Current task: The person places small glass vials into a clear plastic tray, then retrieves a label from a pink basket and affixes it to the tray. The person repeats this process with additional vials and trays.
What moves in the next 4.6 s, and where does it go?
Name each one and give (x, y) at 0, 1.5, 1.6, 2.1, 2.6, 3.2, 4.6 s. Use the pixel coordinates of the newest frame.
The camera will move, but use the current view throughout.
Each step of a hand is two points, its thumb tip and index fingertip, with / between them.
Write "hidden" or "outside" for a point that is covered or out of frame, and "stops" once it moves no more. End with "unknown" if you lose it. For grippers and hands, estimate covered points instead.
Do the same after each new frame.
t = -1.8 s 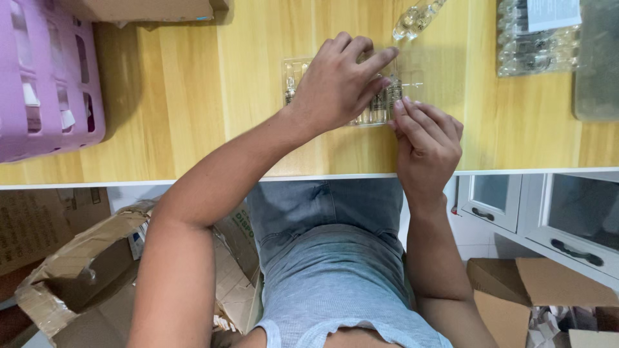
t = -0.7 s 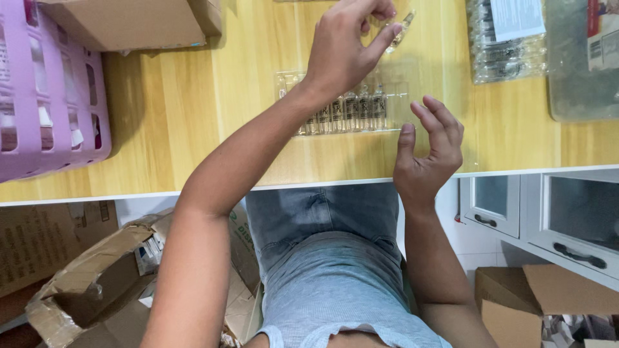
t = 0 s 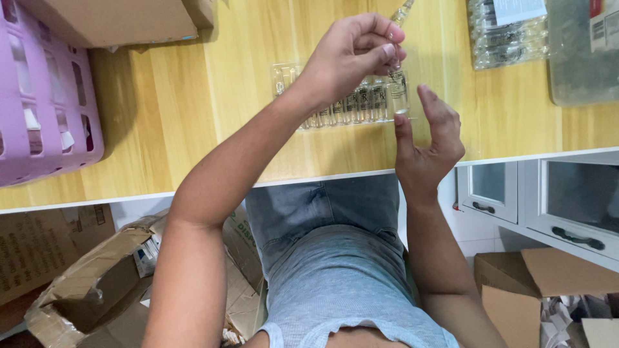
clear plastic tray filled with vials: (340, 96) (345, 95) (347, 95) (345, 98) (349, 94) (344, 94) (344, 70)
small glass vial: (400, 15) (400, 15) (400, 15) (429, 37) (413, 89) (410, 96) hidden
left hand: (391, 48)/(395, 40) (399, 81)/(391, 41) (399, 82)/(392, 45) (398, 81)/(388, 50) (395, 80)/(384, 51) (398, 79)/(388, 44) outside
right hand: (398, 114)/(422, 90) (401, 111)/(401, 99) (427, 74)/(434, 53) (436, 36)/(449, 7) (411, 87)/(422, 68) (409, 97)/(427, 71) (206, 54)/(183, 32)

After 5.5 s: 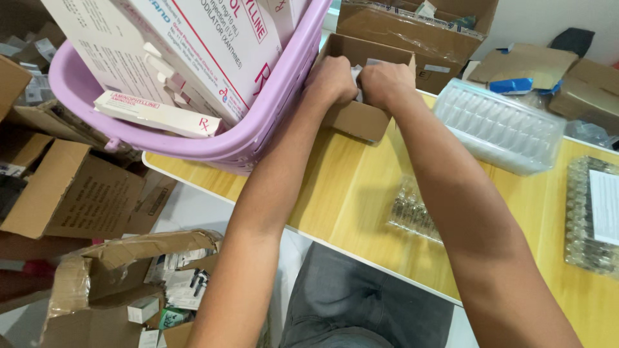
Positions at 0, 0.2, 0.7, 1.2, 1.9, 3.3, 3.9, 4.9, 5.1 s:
clear plastic tray filled with vials: (426, 213) (426, 213) (426, 213) (426, 213) (434, 224) (439, 227) (439, 227) (434, 230) (434, 239)
white printed paper label: (357, 79) (363, 85) (459, 175) (455, 230) (451, 235) (454, 228) (454, 231) (456, 230) (464, 243)
left hand: (342, 90)/(341, 81) (345, 80)/(344, 69) (444, 165)/(439, 134) (440, 223)/(445, 203) (428, 248)/(448, 231) (426, 248)/(443, 236) (431, 251)/(446, 231) (431, 246)/(445, 230) (433, 243)/(446, 227)
right hand: (371, 96)/(369, 93) (368, 84)/(362, 74) (498, 171)/(503, 160) (477, 238)/(493, 223) (458, 255)/(462, 241) (464, 253)/(466, 245) (468, 258)/(460, 241) (454, 273)/(470, 238) (454, 285)/(476, 252)

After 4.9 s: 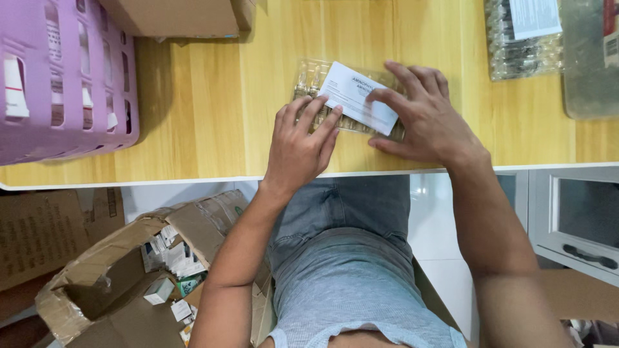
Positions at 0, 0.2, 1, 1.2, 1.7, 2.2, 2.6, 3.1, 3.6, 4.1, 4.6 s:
clear plastic tray filled with vials: (358, 101) (362, 110) (375, 108) (403, 94) (530, 32) (528, 30) (528, 26) (525, 23) (532, 25) stops
white printed paper label: (360, 98) (372, 108) (380, 114) (406, 98) (542, 22) (533, 16) (534, 12) (529, 10) (546, 8) stops
left hand: (334, 132)/(338, 108) (334, 129)/(338, 104) (336, 134)/(338, 106) (336, 134)/(338, 107) (334, 135)/(335, 108) (335, 134)/(335, 107) (335, 134)/(335, 107) (335, 134)/(334, 108) (337, 135)/(335, 107) (345, 139)/(339, 104) (402, 103)/(398, 62)
right hand: (370, 146)/(372, 100) (373, 159)/(382, 114) (387, 156)/(377, 122) (412, 144)/(412, 107) (522, 62)/(547, 18) (514, 52)/(541, 13) (517, 35)/(532, 10) (516, 37)/(533, 6) (468, 60)/(502, 18) (399, 123)/(418, 84) (500, 92)/(582, 76)

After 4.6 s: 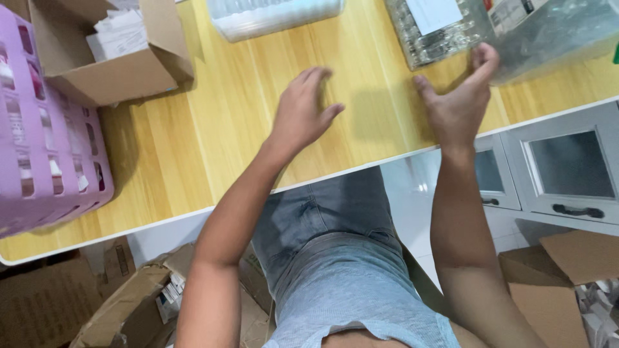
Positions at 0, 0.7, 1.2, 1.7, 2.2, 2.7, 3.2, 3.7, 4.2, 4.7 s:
clear plastic tray filled with vials: (435, 16) (420, 15) (422, 16) (424, 13) (425, 13) (427, 11) outside stops
stack of empty clear plastic trays: (276, 15) (276, 15) (276, 15) (276, 15) (276, 15) (276, 15) (276, 15) outside stops
left hand: (338, 107)/(323, 74) (400, 68)/(385, 33) (407, 68)/(388, 27) (412, 68)/(391, 30) (411, 67)/(395, 39) (413, 67)/(397, 44) (366, 23)/outside outside (200, 4)/outside (199, 5)/outside
right hand: (419, 79)/(477, 49) (416, 76)/(465, 45) (418, 77)/(469, 41) (419, 78)/(472, 42) (421, 78)/(474, 38) (423, 76)/(475, 38) (432, 71)/(490, 41) outside outside outside

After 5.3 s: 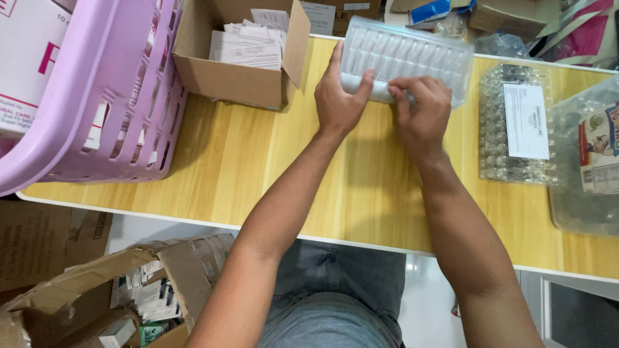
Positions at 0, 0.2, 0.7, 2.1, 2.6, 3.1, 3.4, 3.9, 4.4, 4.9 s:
stack of empty clear plastic trays: (406, 62) (410, 56) (399, 50) (398, 57) (398, 60) (399, 61) (402, 62) (404, 64) (388, 71) (396, 67)
single empty clear plastic tray: hidden hidden hidden hidden hidden hidden (413, 63) (420, 62) (438, 56) (495, 64)
left hand: (369, 71)/(338, 39) (389, 79)/(347, 32) (395, 78)/(358, 32) (381, 87)/(352, 43) (377, 89)/(352, 47) (382, 94)/(362, 57) (385, 97)/(367, 61) (390, 98)/(372, 64) (374, 87)/(344, 51) (364, 81)/(330, 53)
right hand: (389, 83)/(390, 81) (401, 78)/(404, 76) (409, 76)/(409, 78) (400, 83)/(404, 92) (394, 92)/(394, 86) (391, 103)/(393, 92) (393, 103)/(394, 92) (400, 94)/(406, 96) (445, 85)/(451, 90) (490, 93)/(489, 96)

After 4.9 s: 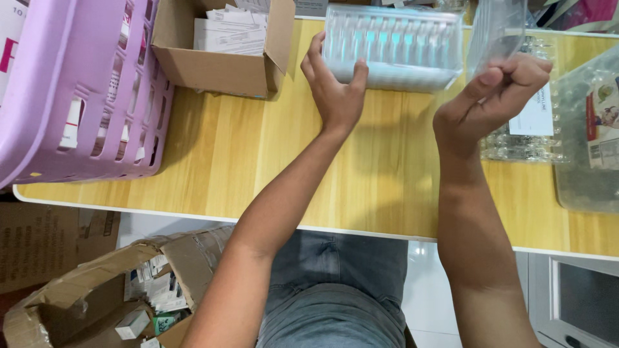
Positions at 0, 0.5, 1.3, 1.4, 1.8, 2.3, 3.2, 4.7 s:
single empty clear plastic tray: (496, 37) (465, 39) (372, 98) (375, 118) (390, 123) (410, 144) stops
left hand: (359, 63)/(322, 34) (349, 52)/(312, 35) (336, 45)/(330, 32) (337, 45)/(333, 33) (350, 49)/(340, 40) (346, 43)/(341, 45) outside outside
right hand: (492, 71)/(492, 74) (463, 70)/(464, 74) (351, 131)/(357, 133) (355, 136)/(362, 135) (378, 156)/(380, 150) (375, 181)/(381, 167) outside outside

